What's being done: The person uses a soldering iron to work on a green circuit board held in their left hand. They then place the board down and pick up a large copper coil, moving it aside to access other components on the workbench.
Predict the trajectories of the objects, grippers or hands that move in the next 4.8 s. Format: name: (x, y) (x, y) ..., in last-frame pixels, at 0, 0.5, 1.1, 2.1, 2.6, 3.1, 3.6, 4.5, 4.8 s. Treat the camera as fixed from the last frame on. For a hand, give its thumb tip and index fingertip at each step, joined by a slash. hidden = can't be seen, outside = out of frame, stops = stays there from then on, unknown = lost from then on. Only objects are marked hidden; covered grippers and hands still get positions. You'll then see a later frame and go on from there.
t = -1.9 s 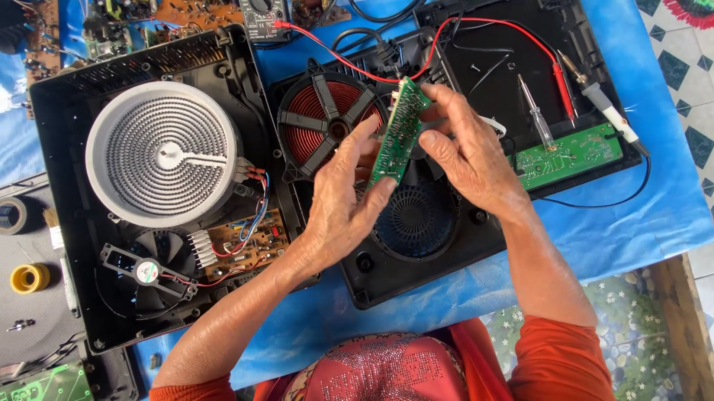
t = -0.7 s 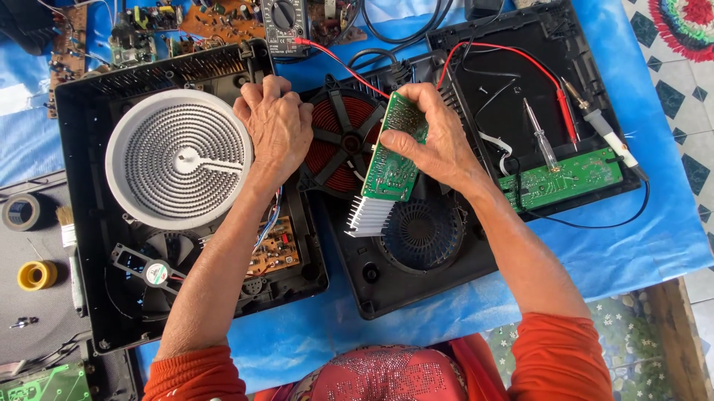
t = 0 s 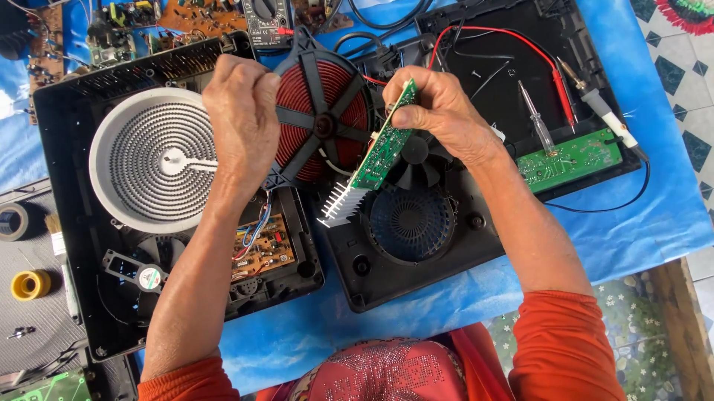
green and cream circuit board with heatsink: (376, 154) (370, 147) (349, 136) (360, 147) (363, 141) (371, 140) (388, 159) (349, 101) (349, 116)
copper coil in black spoked frame: (322, 123) (299, 111) (277, 93) (289, 102) (291, 96) (300, 96) (340, 84) (314, 16) (310, 17)
left hand: (274, 72)/(271, 82) (237, 64)/(237, 74) (215, 47)/(214, 55) (264, 116)/(213, 63) (284, 141)/(278, 117) (267, 115)/(234, 68) (294, 89)/(286, 47) outside outside
right hand: (389, 125)/(394, 109) (391, 115)/(397, 103) (377, 115)/(383, 95) (388, 117)/(377, 81) (388, 119)/(407, 59) (411, 136)/(416, 89) (420, 150)/(422, 107) (381, 102)/(389, 67) (393, 100)/(379, 86)

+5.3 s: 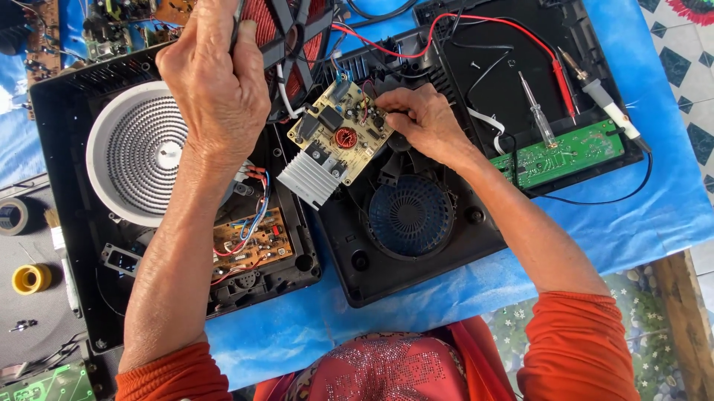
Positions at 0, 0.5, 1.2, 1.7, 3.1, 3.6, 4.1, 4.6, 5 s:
green and cream circuit board with heatsink: (337, 139) (337, 158) stops
copper coil in black spoked frame: (290, 39) (294, 52) (283, 66) (289, 72) (283, 85) (278, 86) stops
black cooling fan: (399, 144) (403, 136) (409, 159) (427, 184) (409, 218) (407, 218) (406, 216) (406, 214) (412, 205)
left hand: (245, 15)/outside (242, 35)/outside (225, 59)/(216, 16) (235, 72)/(228, 32) (237, 73)/(222, 43) (231, 76)/(221, 53) (234, 75)/(228, 62) stops
right hand: (391, 119)/(381, 104) (399, 142)/(397, 106) (423, 152)/(422, 130) (454, 188)/(462, 157) (420, 269)/(387, 218) (422, 280)/(385, 217) (425, 253)/(390, 214) (429, 252)/(390, 215) (433, 243)/(397, 209)

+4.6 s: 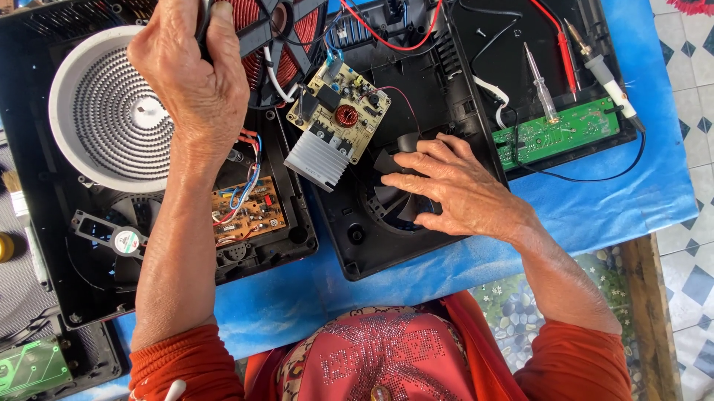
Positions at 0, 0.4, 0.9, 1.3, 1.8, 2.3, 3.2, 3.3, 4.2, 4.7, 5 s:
right hand: (424, 223)/(388, 183) (430, 213)/(396, 176) (422, 209)/(394, 172) (419, 213)/(389, 179) (420, 209)/(392, 173) (413, 214)/(389, 172) (419, 203)/(386, 174) (423, 204)/(388, 178) (418, 193)/(387, 174) (413, 194)/(389, 169) (423, 207)/(389, 183)

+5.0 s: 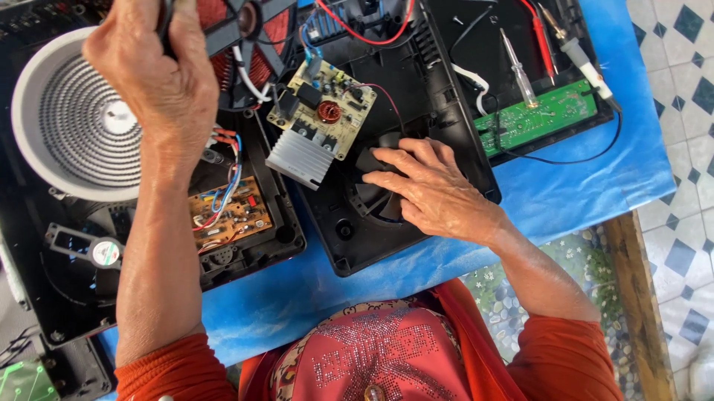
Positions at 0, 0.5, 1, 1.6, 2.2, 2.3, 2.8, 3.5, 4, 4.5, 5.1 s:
copper coil in black spoked frame: (247, 21) (249, 12) (248, 5) (239, 14) (246, 14) (243, 15) (247, 12) (242, 21) (242, 27) (236, 27) (232, 22)
black cooling fan: (392, 178) (395, 172) (395, 172) (395, 172) (398, 175) (404, 175) (432, 154) (413, 165) (403, 172) (396, 186) (394, 183)
left hand: outside (166, 1)/outside outside (157, 5)/outside outside outside outside (168, 3)/outside (170, 2)/outside outside outside
right hand: (409, 200)/(372, 178) (425, 177)/(403, 141) (455, 153)/(447, 132) (442, 167)/(419, 143) (439, 160)/(436, 159) (440, 166)/(442, 158) (457, 145)/(461, 131) (437, 135)/(443, 148) (374, 203)/(374, 206) (406, 206)/(381, 173) (410, 186)/(384, 176)

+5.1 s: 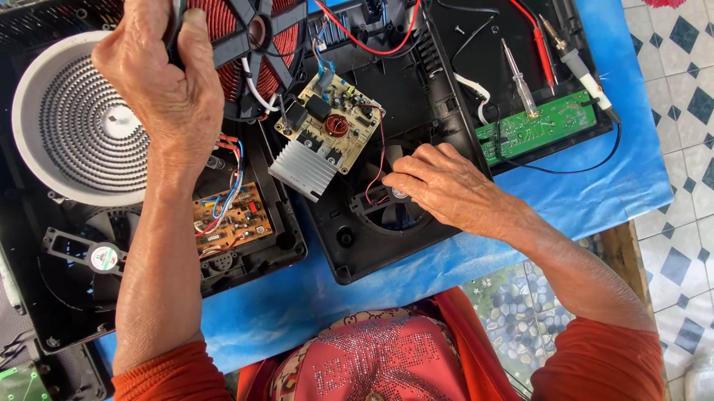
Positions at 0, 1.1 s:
right hand: (414, 192)/(389, 182) (428, 183)/(385, 182)

